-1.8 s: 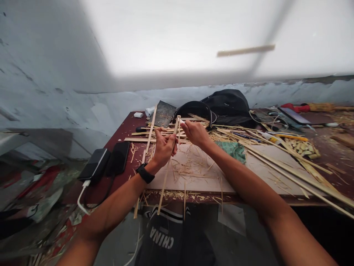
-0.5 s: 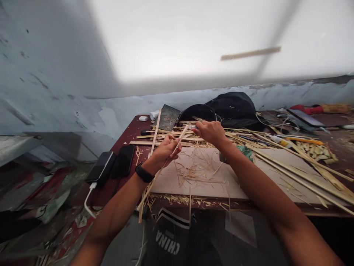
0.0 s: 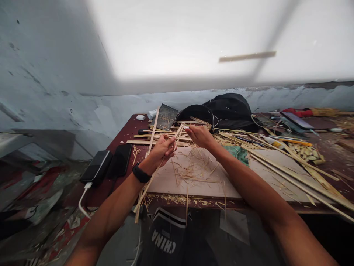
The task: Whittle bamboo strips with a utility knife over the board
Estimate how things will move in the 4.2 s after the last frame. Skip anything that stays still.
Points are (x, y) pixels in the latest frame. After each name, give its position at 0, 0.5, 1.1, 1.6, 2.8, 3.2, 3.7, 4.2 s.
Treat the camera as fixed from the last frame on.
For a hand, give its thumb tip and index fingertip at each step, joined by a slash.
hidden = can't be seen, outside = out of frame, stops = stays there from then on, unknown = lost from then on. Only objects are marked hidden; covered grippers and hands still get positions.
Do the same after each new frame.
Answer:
thin bamboo strip: (160, 164) (169, 167) (153, 162) (162, 170) (181, 170) (181, 170) (184, 180) (179, 177)
yellow and black utility knife: (192, 132) (190, 134) (212, 115) (191, 135) (197, 133) (201, 130) (198, 132) (200, 130)
left hand: (179, 135)/(170, 138) (183, 137)/(172, 137) (174, 134)/(165, 136) (180, 138)/(171, 139) (186, 151)/(176, 143) (187, 152)/(175, 144) (188, 155)/(179, 145) (187, 148)/(180, 145)
right hand: (185, 129)/(190, 135) (180, 133)/(187, 139) (211, 119)/(211, 119) (182, 134)/(179, 127) (188, 130)/(185, 119) (191, 125)/(189, 125) (186, 130)/(184, 127) (189, 127)/(190, 131)

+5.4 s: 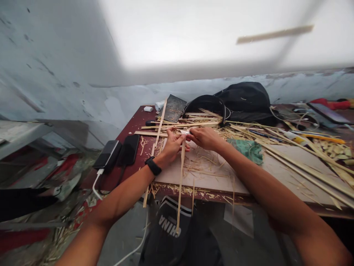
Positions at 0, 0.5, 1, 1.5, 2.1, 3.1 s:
thin bamboo strip: (181, 177) (171, 172) (166, 176) (172, 174) (172, 175) (164, 171)
left hand: (189, 133)/(178, 131) (186, 130)/(178, 129) (184, 134)/(179, 126) (185, 130)/(177, 126) (185, 127)/(176, 129) (189, 133)/(178, 132)

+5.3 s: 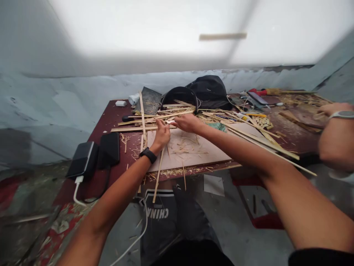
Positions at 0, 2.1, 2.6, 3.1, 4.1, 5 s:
thin bamboo strip: (161, 160) (156, 162) hidden hidden (161, 149) (171, 139)
yellow and black utility knife: (177, 123) (179, 119) (175, 126) (181, 126) (187, 115) (193, 112)
right hand: (170, 124)/(177, 123) (172, 124)/(177, 119) (170, 126)/(176, 128) (175, 127)/(181, 129) (179, 115)/(185, 120) (187, 111)/(189, 117)

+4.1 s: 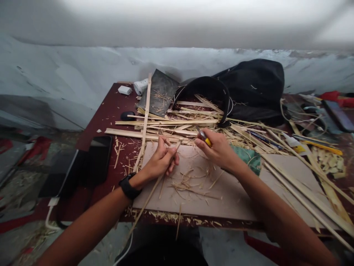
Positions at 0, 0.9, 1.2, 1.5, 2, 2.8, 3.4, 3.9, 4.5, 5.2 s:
thin bamboo strip: (155, 185) (173, 171) (175, 163) (175, 159) (178, 156) (175, 164) (175, 166) (175, 171) (173, 163) (174, 165)
yellow and black utility knife: (206, 139) (217, 130) (212, 134) (188, 151) (189, 154) (194, 146) (192, 149) (207, 132) (188, 153) (186, 156)
left hand: (179, 146)/(170, 147) (182, 161)/(172, 155) (180, 155)/(168, 152) (180, 153)/(168, 151) (184, 155)/(168, 155) (183, 156)/(168, 156) (184, 157)/(168, 157) (185, 160)/(169, 161) (182, 157)/(166, 158) (181, 156)/(166, 158)
right hand: (193, 139)/(202, 143) (207, 128)/(209, 134) (202, 135)/(204, 135) (182, 153)/(190, 153) (180, 156)/(189, 156) (188, 147)/(196, 148) (186, 150)/(194, 151) (201, 135)/(208, 139) (186, 150)/(193, 151) (180, 157)/(187, 158)

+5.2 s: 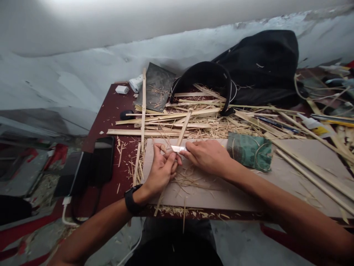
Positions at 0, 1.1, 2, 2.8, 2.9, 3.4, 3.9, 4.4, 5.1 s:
thin bamboo strip: (174, 160) (177, 169) (166, 149) (161, 140) (164, 143) (180, 156) (192, 155) (198, 157) (189, 157)
yellow and black utility knife: (188, 150) (204, 125) (193, 155) (196, 165) (202, 168) (239, 176) (237, 127) (260, 130) (254, 135)
left hand: (180, 150)/(166, 153) (186, 158)/(171, 159) (169, 145)/(152, 144) (156, 139)/(141, 139) (152, 138)/(138, 138) (155, 153)/(134, 143) (149, 183)/(146, 172) (159, 177)/(159, 178) (147, 177)/(145, 182)
right hand: (181, 152)/(190, 152) (198, 124)/(206, 128) (180, 164)/(190, 154) (199, 162)/(195, 163) (207, 164)/(203, 165) (247, 171)/(235, 171) (231, 128)/(228, 124) (247, 126)/(249, 133) (240, 132)/(241, 135)

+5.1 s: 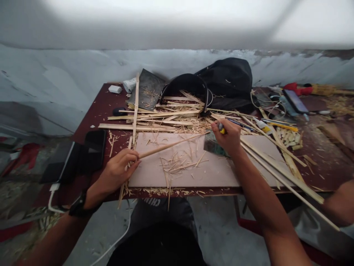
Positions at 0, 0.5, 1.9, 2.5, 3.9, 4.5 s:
thin bamboo strip: (174, 145) (174, 147) (173, 144) (173, 144) (165, 149) (162, 140)
yellow and black utility knife: (221, 129) (221, 127) (222, 130) (224, 130) (193, 144) (183, 166)
left hand: (138, 161)/(136, 164) (139, 163)/(139, 164) (136, 155)/(134, 157) (137, 158)/(135, 156) (139, 159)/(138, 157) (148, 125)/(136, 116)
right hand: (212, 126)/(213, 129) (212, 124)/(215, 130) (210, 126)/(212, 130) (211, 124)/(214, 130) (194, 144)/(187, 140) (180, 167)/(182, 170)

